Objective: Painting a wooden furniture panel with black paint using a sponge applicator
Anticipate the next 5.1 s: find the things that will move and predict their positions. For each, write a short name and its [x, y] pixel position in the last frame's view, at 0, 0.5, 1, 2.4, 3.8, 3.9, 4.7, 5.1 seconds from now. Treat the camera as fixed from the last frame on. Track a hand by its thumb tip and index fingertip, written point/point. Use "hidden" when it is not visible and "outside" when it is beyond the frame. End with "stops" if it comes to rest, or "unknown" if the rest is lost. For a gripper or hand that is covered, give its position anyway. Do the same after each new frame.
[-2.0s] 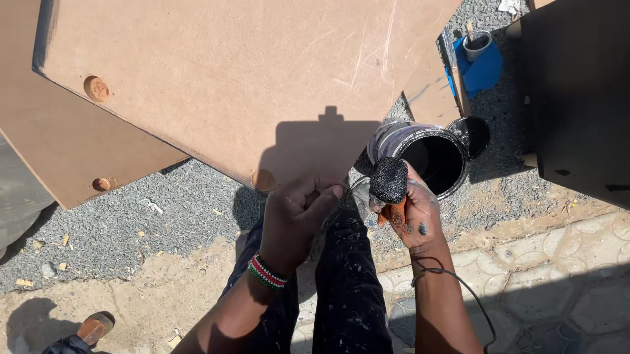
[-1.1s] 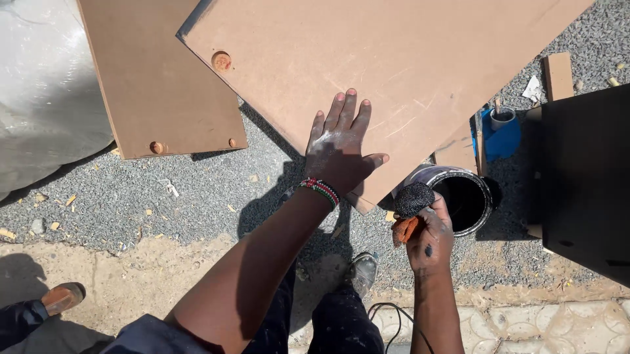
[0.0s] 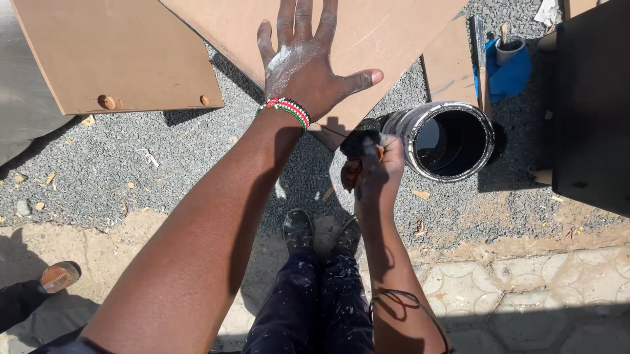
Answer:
paint-soaked orange sponge applicator: [356, 152] [369, 158] [405, 95] [392, 91] [342, 158] [327, 182] [402, 95] [398, 87]
right hand: [365, 138]/[368, 141] [375, 152]/[382, 144] [413, 84]/[419, 86] [407, 98]/[409, 86] [334, 159]/[329, 144] [325, 185]/[319, 174] [406, 89]/[415, 85] [413, 92]/[414, 85]

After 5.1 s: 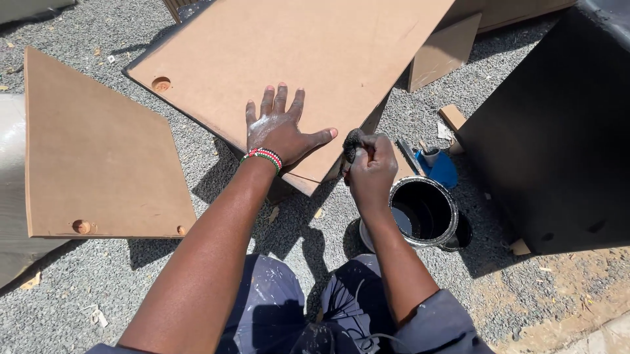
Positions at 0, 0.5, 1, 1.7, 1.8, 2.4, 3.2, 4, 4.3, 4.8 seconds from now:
paint-soaked orange sponge applicator: [352, 148] [306, 199] [371, 132] [279, 242] [302, 235] [361, 221] [355, 247] [414, 211] [414, 216] [416, 211]
left hand: [336, 133]/[300, 93] [334, 133]/[299, 93] [334, 130]/[299, 94] [335, 130]/[298, 89] [334, 130]/[298, 89] [326, 130]/[297, 88] [321, 117]/[292, 83] [396, 247]/[387, 239] [394, 217]/[384, 221] [388, 204]/[383, 210]
right hand: [365, 150]/[363, 142] [311, 202]/[310, 199] [374, 141]/[372, 130] [280, 234]/[283, 244] [303, 226]/[305, 231] [364, 214]/[358, 221] [359, 250]/[357, 252] [419, 220]/[421, 213] [418, 218]/[425, 217] [405, 205]/[405, 206]

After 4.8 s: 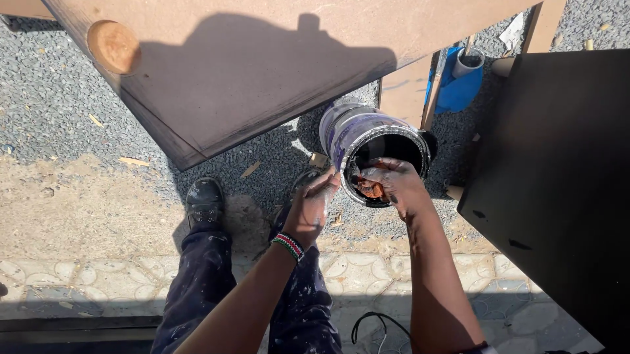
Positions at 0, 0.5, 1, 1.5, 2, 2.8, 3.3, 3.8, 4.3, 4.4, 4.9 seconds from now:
paint-soaked orange sponge applicator: [368, 181] [364, 171] [371, 183] [354, 195] [351, 193] [353, 195] [374, 184] [398, 69] [467, 22] outside outside
left hand: [335, 178]/[333, 165] [333, 177]/[333, 168] [331, 169]/[329, 155] [333, 151]/[333, 151] [345, 149]/[343, 140] [361, 131]/[343, 136] [625, 19]/[592, 11] outside outside outside outside
right hand: [361, 171]/[363, 164] [367, 167]/[366, 159] [378, 185]/[378, 182] [376, 198]/[369, 197] [348, 194]/[349, 199] [356, 195]/[356, 190] [381, 193]/[384, 170] [404, 77]/[412, 72] [456, 43]/[481, 25] outside outside

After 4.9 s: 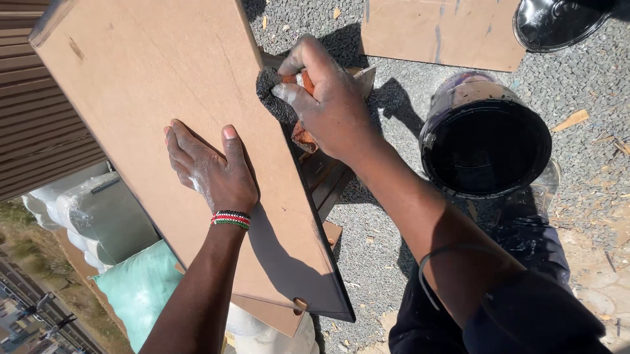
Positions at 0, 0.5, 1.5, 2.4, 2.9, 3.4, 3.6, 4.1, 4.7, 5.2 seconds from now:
paint-soaked orange sponge applicator: [281, 100] [345, 259] [312, 185] [304, 173] [306, 116] [358, 278] [389, 258] [411, 188] [406, 174] [477, 151]
large wooden panel with black-painted edges: [182, 123] [182, 123] [182, 123] [182, 123] [182, 123] [182, 123] [182, 123] [182, 123] [174, 195] [176, 215]
left hand: [227, 127]/[175, 121] [218, 126]/[173, 122] [222, 134]/[174, 126] [222, 129]/[177, 123] [224, 129]/[180, 126] [221, 126]/[175, 126] [221, 135]/[174, 132] [217, 136]/[171, 130] [288, 97]/[210, 25] [397, 208]/[398, 185]
right hand: [284, 85]/[287, 75] [345, 228]/[329, 220] [317, 176]/[321, 177] [314, 164]/[315, 160] [317, 116]/[310, 93] [360, 249]/[346, 239] [388, 251]/[379, 245] [414, 181]/[404, 174] [411, 166]/[406, 161] [479, 154]/[489, 138]

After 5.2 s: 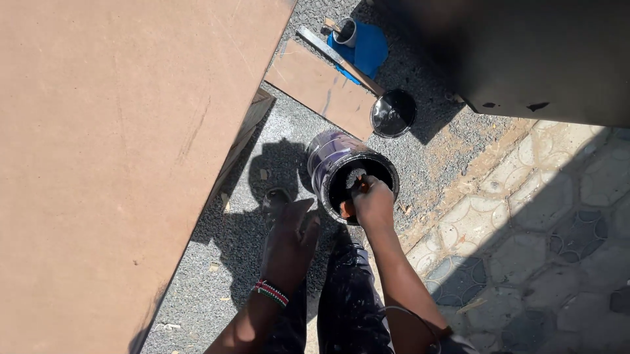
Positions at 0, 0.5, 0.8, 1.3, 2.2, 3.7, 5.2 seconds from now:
paint-soaked orange sponge applicator: [355, 187] [350, 182] [352, 193] [355, 205] [339, 197] [229, 205] [289, 84]
left hand: [317, 219]/[316, 199] [308, 208]/[307, 195] [312, 199]/[314, 190] [314, 200]/[316, 189] [312, 201]/[314, 190] [180, 87]/[100, 22] [196, 123]/[120, 58]
right hand: [358, 189]/[363, 179] [353, 183]/[357, 182] [356, 190]/[355, 192] [362, 200]/[365, 200] [341, 193]/[340, 187] [236, 197]/[235, 183] [302, 73]/[294, 47]

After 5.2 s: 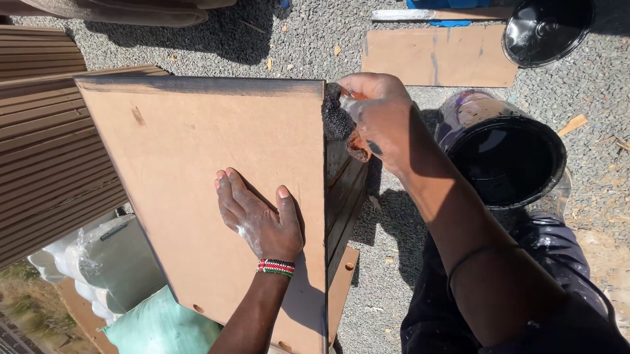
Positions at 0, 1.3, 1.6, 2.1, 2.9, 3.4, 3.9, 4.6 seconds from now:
paint-soaked orange sponge applicator: [341, 118] [336, 203] [326, 135] [329, 162] [340, 271] [344, 130] [351, 271] [339, 301]
left hand: [283, 188]/[230, 170] [287, 187]/[229, 166] [286, 189]/[229, 169] [283, 188]/[230, 171] [285, 186]/[233, 168] [288, 186]/[230, 172] [283, 183]/[229, 173] [278, 196]/[247, 201]
right hand: [345, 106]/[334, 83] [342, 193]/[335, 181] [340, 123]/[340, 117] [351, 162]/[330, 157] [345, 272]/[342, 268] [360, 124]/[339, 103] [351, 263]/[338, 250] [344, 292]/[344, 293]

